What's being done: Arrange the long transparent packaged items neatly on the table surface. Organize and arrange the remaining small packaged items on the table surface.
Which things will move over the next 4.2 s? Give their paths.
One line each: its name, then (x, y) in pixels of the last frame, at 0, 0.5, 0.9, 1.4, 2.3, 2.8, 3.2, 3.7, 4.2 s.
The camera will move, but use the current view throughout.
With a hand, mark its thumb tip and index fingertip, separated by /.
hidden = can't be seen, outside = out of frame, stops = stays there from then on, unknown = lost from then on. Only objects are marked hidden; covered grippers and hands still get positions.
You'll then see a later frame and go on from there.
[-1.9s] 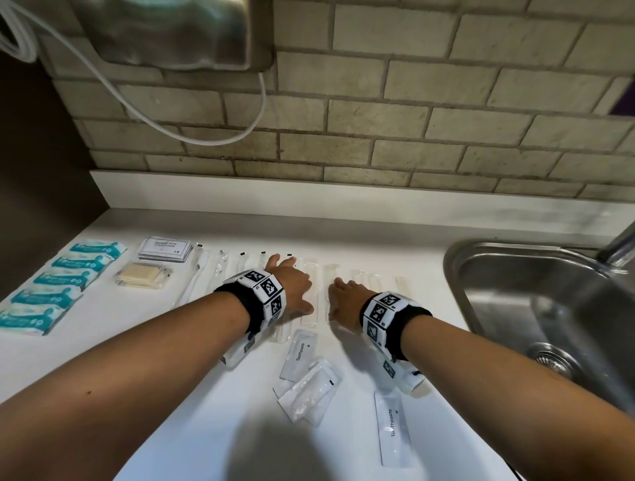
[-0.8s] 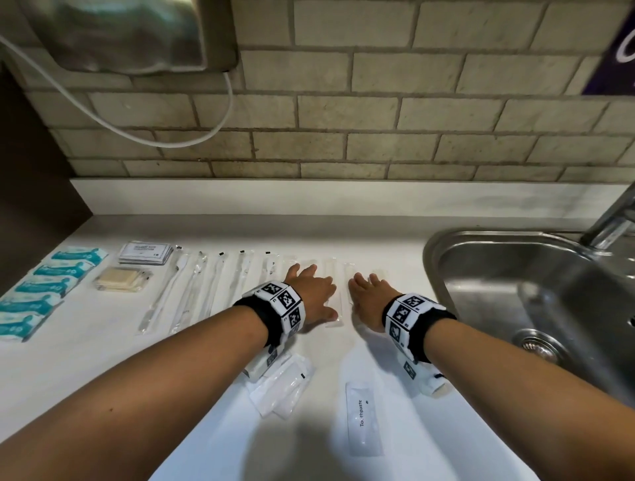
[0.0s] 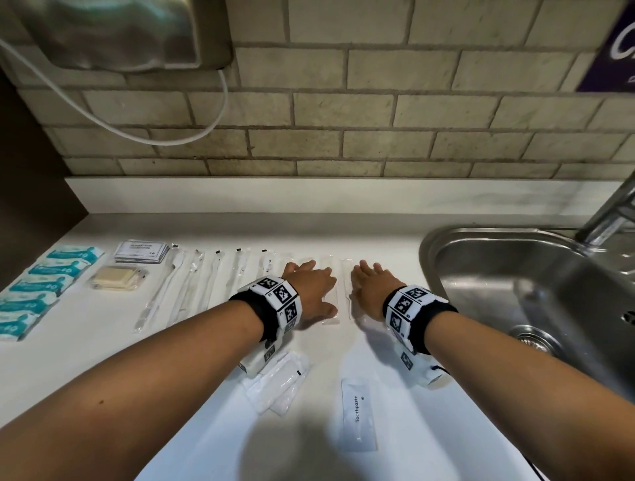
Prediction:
white toothpaste sachet: (358, 415) (358, 415) (358, 415) (358, 415) (333, 420) (317, 379) (277, 353) (252, 336) (239, 322)
white toothpaste sachet: (277, 382) (277, 382) (277, 382) (277, 382) (289, 385) (277, 357) (267, 349) (250, 336) hidden
white toothpaste sachet: (286, 399) (286, 399) (286, 399) (286, 399) (286, 399) (286, 399) (286, 399) (286, 399) (295, 414)
comb in clear wrapper: (328, 288) hidden hidden hidden (307, 299) stops
comb in clear wrapper: hidden (377, 294) (370, 291) (365, 289) stops
left hand: (337, 308)/(327, 291) (361, 315)/(344, 301) (359, 313)/(344, 298) (343, 295)/(341, 271) (270, 411)/(274, 375) (258, 343)/(276, 341) (248, 333)/(273, 333) (249, 329)/(262, 313) (226, 315)/(243, 302)
right hand: (355, 291)/(357, 264) (385, 309)/(380, 292) (375, 316)/(370, 285) (357, 297)/(366, 293) (350, 395)/(341, 396) (332, 347)/(320, 346) (300, 327)/(300, 328) (285, 350)/(298, 336) (303, 412)/(304, 381)

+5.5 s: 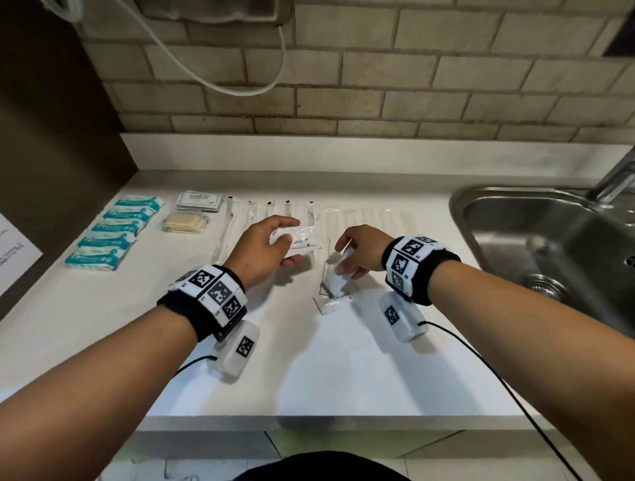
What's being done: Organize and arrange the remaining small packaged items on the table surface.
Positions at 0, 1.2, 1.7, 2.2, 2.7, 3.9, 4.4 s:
white toothpaste sachet: (299, 239) (306, 244) (309, 239) (314, 252) (326, 244) (173, 292) (176, 302)
white toothpaste sachet: (337, 275) (332, 308) (334, 313) (336, 312) hidden hidden hidden
white toothpaste sachet: (330, 283) (354, 308) (328, 323) (331, 327) hidden hidden hidden
white toothpaste sachet: (332, 301) (329, 318) (329, 326) (331, 330) hidden hidden hidden
left hand: (290, 235)/(303, 224) (296, 239)/(309, 229) (300, 234)/(312, 223) (306, 247)/(320, 240) (332, 243)/(325, 254) (164, 295)/(182, 277) (159, 309)/(175, 295)
right hand: (341, 274)/(338, 253) (331, 308)/(333, 280) (336, 322)/(343, 301) (340, 325)/(340, 307) (318, 269)/(335, 243) (175, 303)/(187, 285) (170, 311)/(182, 293)

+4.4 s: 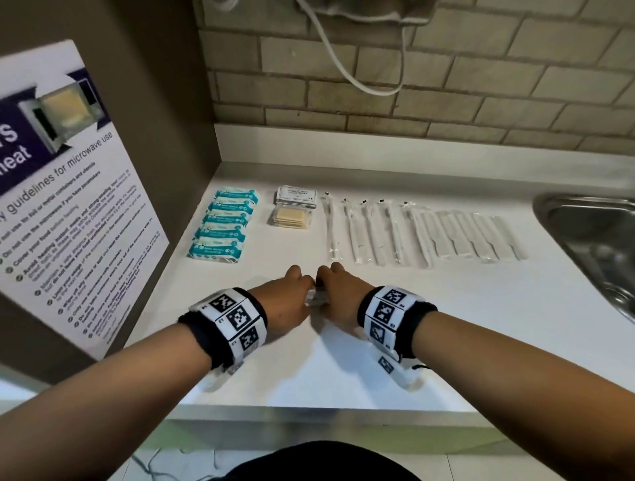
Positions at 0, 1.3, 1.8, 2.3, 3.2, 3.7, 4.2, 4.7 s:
white toothpaste sachet: (316, 297) (289, 233) (288, 245) stops
left hand: (303, 303)/(308, 290) (276, 232)/(274, 211) (278, 238)/(273, 225) (276, 239)/(279, 226) (279, 249)/(285, 239) (285, 250)/(286, 230) (282, 218)/(287, 194) (284, 224)/(282, 206)
right hand: (318, 305)/(320, 288) (305, 241)/(304, 237) (306, 243)/(308, 240) (296, 242)/(305, 233) (305, 242)/(311, 239) (304, 249)/(307, 237) (296, 220)/(307, 202) (297, 226)/(300, 214)

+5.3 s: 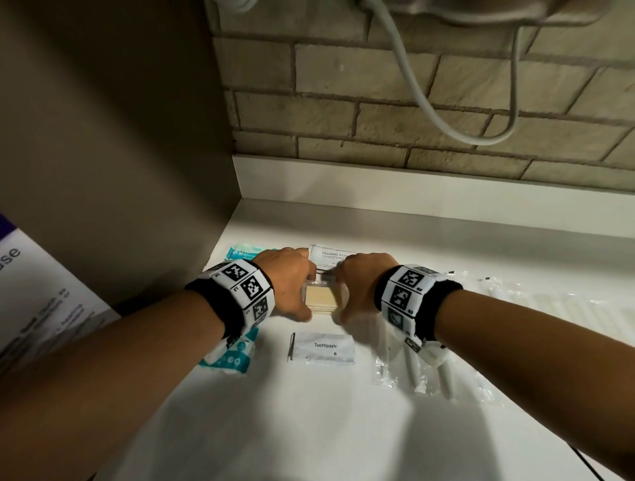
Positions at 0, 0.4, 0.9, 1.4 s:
left hand: (314, 319)/(311, 283) (315, 271)/(306, 249) (319, 279)/(316, 256) (314, 276)/(310, 258)
right hand: (330, 321)/(329, 292) (355, 271)/(361, 249) (350, 287)/(356, 259) (346, 279)/(348, 254)

